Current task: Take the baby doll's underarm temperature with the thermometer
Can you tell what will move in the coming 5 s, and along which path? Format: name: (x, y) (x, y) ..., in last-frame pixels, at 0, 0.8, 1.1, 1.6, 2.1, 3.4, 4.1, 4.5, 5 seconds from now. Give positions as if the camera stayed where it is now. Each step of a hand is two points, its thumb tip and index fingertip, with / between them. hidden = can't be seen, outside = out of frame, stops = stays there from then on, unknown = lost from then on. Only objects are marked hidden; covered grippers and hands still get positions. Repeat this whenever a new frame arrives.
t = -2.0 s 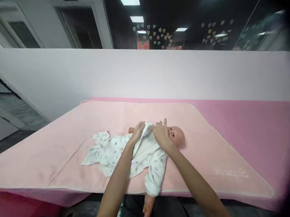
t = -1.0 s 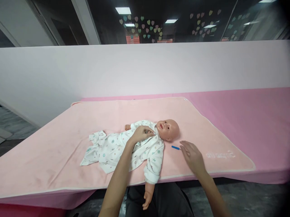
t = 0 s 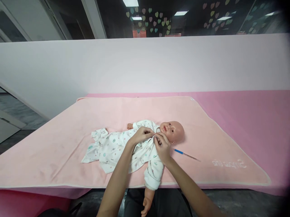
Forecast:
white patterned baby onesie: (135, 148) (135, 149) (135, 148) (135, 149) (136, 149) (124, 150) stops
left hand: (156, 134)/(155, 137) (152, 135)/(154, 137) (152, 135)/(153, 137) (153, 135)/(153, 138) (155, 136)/(154, 137) (148, 149)/(146, 143) (146, 147)/(148, 141) (146, 146)/(147, 143) (147, 147)/(147, 144)
right hand: (157, 138)/(153, 134) (158, 138)/(156, 135) (158, 138)/(154, 137) (158, 138)/(153, 136) (155, 139)/(154, 136) (156, 139)/(155, 139) (149, 145)/(145, 142) (149, 144)/(147, 143) (150, 144)/(147, 144)

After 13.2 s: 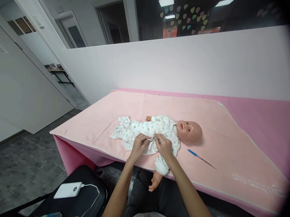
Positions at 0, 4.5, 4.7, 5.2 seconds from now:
thermometer with blue end: (202, 159) (196, 154) (197, 158) (195, 157)
white patterned baby onesie: (141, 132) (146, 132) stops
left hand: (149, 140)/(153, 139) (156, 141)/(155, 136) (149, 136)/(149, 132) (145, 133)/(144, 131)
right hand: (156, 137)/(154, 135) (206, 151)/(206, 163) (212, 153)/(211, 160) (168, 130)/(166, 125)

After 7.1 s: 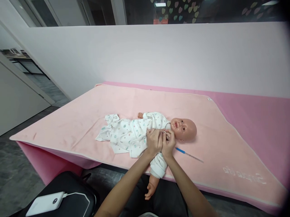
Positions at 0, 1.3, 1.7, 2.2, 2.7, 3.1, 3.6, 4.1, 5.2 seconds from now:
left hand: (162, 134)/(165, 133) (160, 135)/(162, 129) (153, 140)/(155, 133) (151, 138)/(153, 138) (152, 138)/(153, 138) (150, 136)/(152, 135) (150, 137)/(152, 136) (142, 141)/(144, 137) (144, 140)/(147, 140)
right hand: (165, 133)/(165, 131) (165, 133)/(163, 131) (168, 136)/(163, 132) (157, 141)/(151, 136) (157, 138)/(153, 137) (155, 137)/(152, 133) (155, 136)/(153, 133) (159, 136)/(157, 132) (150, 141)/(146, 140)

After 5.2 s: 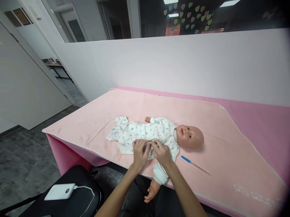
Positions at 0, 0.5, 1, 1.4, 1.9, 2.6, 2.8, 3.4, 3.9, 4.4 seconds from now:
left hand: (149, 144)/(152, 144) (147, 144)/(145, 136) (147, 143)/(145, 136) (148, 143)/(149, 138) (149, 144)/(151, 143) (148, 144)/(150, 143) (148, 144)/(151, 143) (149, 144)/(151, 143) (149, 144)/(151, 144) (149, 144)/(150, 146)

